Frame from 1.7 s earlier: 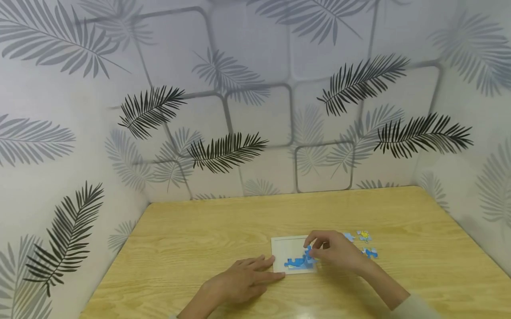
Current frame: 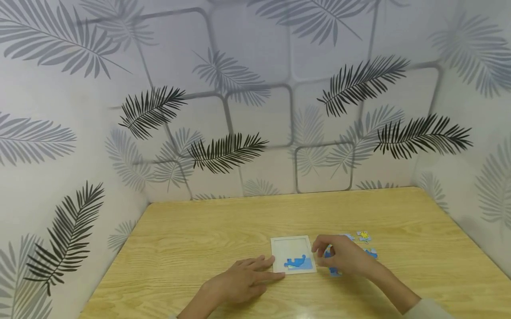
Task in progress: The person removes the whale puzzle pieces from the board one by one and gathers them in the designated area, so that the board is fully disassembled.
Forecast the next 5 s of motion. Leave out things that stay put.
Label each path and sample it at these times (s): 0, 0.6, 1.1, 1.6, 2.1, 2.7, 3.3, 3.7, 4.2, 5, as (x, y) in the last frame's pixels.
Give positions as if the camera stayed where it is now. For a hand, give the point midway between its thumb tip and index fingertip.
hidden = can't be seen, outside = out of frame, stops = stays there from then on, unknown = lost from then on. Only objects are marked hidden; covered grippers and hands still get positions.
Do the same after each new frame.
blue whale edge puzzle piece: (294, 263) (292, 262) (293, 262) (298, 258) (332, 256) (354, 266) (354, 270) stops
right hand: (312, 251) (289, 255) (289, 255) (292, 249) (326, 246) (347, 255) (349, 260) (345, 260) (313, 245) (300, 254)

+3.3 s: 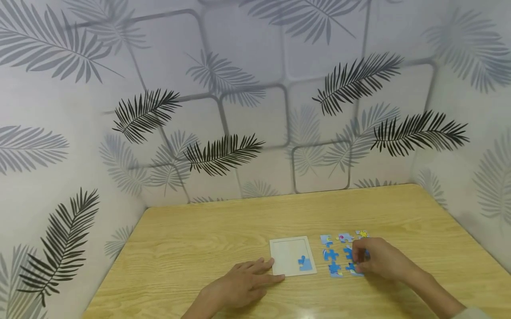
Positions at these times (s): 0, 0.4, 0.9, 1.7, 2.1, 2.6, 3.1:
light blue corner puzzle piece: (304, 263) (304, 263) (304, 263) (303, 264) (306, 261) (335, 250) (368, 253)
right hand: (348, 260) (345, 259) (312, 246) (299, 254) (299, 250) (328, 239) (356, 239)

